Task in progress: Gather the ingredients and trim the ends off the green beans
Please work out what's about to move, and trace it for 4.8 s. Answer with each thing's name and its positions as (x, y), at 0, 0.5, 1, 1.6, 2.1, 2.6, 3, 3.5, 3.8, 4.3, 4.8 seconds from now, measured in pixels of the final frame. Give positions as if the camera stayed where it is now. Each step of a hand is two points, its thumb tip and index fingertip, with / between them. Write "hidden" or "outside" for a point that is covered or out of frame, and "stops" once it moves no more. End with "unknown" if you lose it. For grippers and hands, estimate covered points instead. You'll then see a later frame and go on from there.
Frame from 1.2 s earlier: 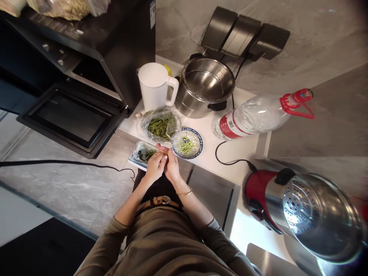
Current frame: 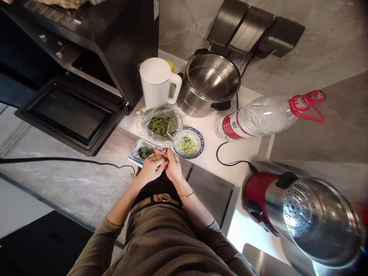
green bean pod: (164, 157) (163, 159) (162, 157) (160, 156) (157, 156) (150, 160) (164, 155) (161, 155) (160, 156) (159, 158) (160, 160)
left hand: (165, 161)/(163, 168) (161, 160)/(160, 165) (160, 157)/(159, 160) (158, 156)/(158, 163) (157, 157)/(155, 164) (153, 159)/(150, 163) (164, 158)/(164, 159) (159, 154)/(160, 157) (149, 154)/(150, 155) (157, 160)/(162, 154) (157, 162)/(163, 158)
right hand: (169, 148)/(163, 153) (167, 151)/(167, 150) (162, 156)/(161, 153) (161, 156)/(159, 154) (158, 156)/(156, 154) (170, 148)/(170, 152) (168, 149)/(167, 152) (162, 156)/(162, 157) (162, 157)/(159, 157) (160, 158)/(159, 161) (160, 160)/(160, 166)

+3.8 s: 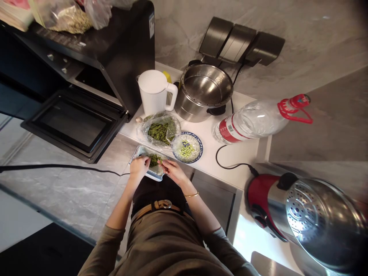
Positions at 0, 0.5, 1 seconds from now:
left hand: (149, 160)/(150, 161) (157, 165)/(161, 159) (157, 167)/(163, 163)
right hand: (161, 162)/(159, 163) (160, 163)/(159, 167) (159, 166)/(160, 171)

